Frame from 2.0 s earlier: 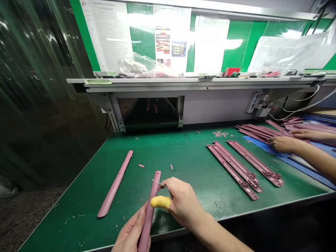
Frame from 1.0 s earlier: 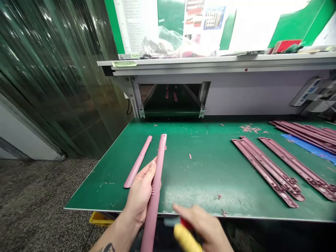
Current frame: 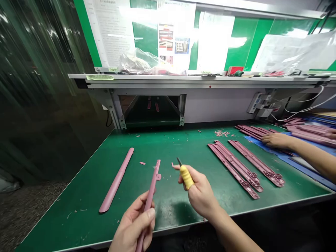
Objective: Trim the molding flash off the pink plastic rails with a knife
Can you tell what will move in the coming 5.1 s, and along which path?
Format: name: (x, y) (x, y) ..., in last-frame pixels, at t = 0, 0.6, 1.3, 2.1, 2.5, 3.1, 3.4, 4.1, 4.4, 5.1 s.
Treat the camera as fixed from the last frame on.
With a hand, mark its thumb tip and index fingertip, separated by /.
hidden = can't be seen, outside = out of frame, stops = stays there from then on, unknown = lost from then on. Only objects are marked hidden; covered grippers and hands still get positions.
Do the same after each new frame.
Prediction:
pink plastic rail: (148, 206) (147, 224) (133, 219) (149, 211) (148, 212) (106, 206) (93, 221) (112, 206) (113, 196) (83, 241)
red-handled trimming knife: (184, 172) (166, 179) (161, 222) hidden hidden outside (160, 240) (181, 230) (176, 231) (166, 232)
left hand: (155, 205)/(155, 193) (154, 204)/(155, 190) (140, 180)/(142, 171) (150, 209)/(153, 195) (150, 206)/(150, 191) (115, 236)/(120, 202) (99, 249)/(103, 195) (134, 241)/(152, 219) (123, 236)/(152, 222) (119, 247)/(141, 227)
right hand: (183, 171)/(174, 166) (156, 189)/(169, 186) (160, 228)/(148, 216) (158, 187)/(160, 203) (163, 189)/(164, 199) outside (152, 246)/(143, 242) (159, 246)/(158, 247) outside/(162, 237) (160, 244)/(163, 232)

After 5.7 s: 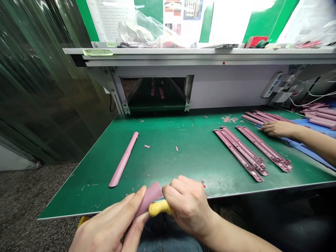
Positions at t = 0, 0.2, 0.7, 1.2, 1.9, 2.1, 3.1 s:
pink plastic rail: (131, 220) (133, 216) (127, 190) (133, 185) (130, 181) (134, 177) (204, 150)
red-handled trimming knife: (166, 197) (165, 196) (157, 218) (149, 243) (156, 238) (159, 237) (216, 166)
left hand: (142, 217)/(146, 191) (148, 210)/(151, 184) (136, 177)/(139, 174) (137, 164)/(140, 159) (135, 163)/(140, 156) (143, 163)/(141, 155) (138, 143)/(135, 137)
right hand: (165, 192)/(171, 203) (157, 195)/(162, 206) (157, 225)/(158, 204) outside/(151, 243) unknown

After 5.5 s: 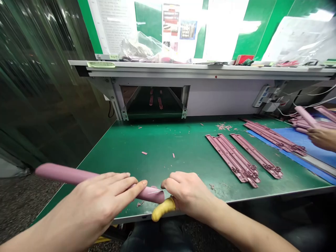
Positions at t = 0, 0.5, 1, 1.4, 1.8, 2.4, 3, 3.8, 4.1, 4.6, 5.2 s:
pink plastic rail: (102, 183) (121, 197) (140, 209) (146, 218) (144, 224) (125, 207) (144, 222) (139, 218) (144, 232) (144, 235) (93, 179)
red-handled trimming knife: (165, 190) (170, 201) (175, 179) (164, 177) (160, 193) (161, 185) (162, 178) (164, 180) (165, 185) (159, 218) (153, 228)
right hand: (155, 207)/(168, 191) (168, 203)/(174, 207) (175, 187)/(164, 182) (155, 186)/(166, 182) (151, 200)/(166, 203) unknown

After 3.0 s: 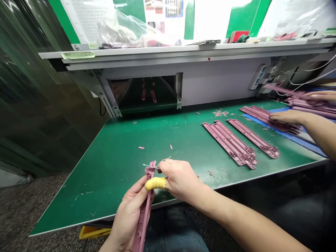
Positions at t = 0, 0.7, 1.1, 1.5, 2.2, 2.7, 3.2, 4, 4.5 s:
pink plastic rail: (144, 213) (138, 211) (144, 223) (144, 226) (78, 180) (48, 189) (117, 177) (110, 178) hidden
red-handled trimming knife: (159, 169) (161, 171) (162, 176) (159, 208) (154, 218) (156, 203) (170, 209) (159, 202) (162, 205)
left hand: (150, 182)/(150, 173) (145, 177)/(147, 168) (149, 194)/(152, 183) (150, 200)/(148, 190) (82, 200)/(97, 168) (86, 225)/(109, 177) (114, 177)/(88, 161) (124, 206)/(146, 192) unknown
right hand: (149, 180)/(163, 175) (148, 204)/(157, 180) (147, 200)/(161, 179) (147, 217)/(167, 210) (153, 221)/(148, 217) (155, 206)/(151, 204) (144, 217)/(145, 214) (151, 212)/(166, 205) (159, 209)/(169, 207)

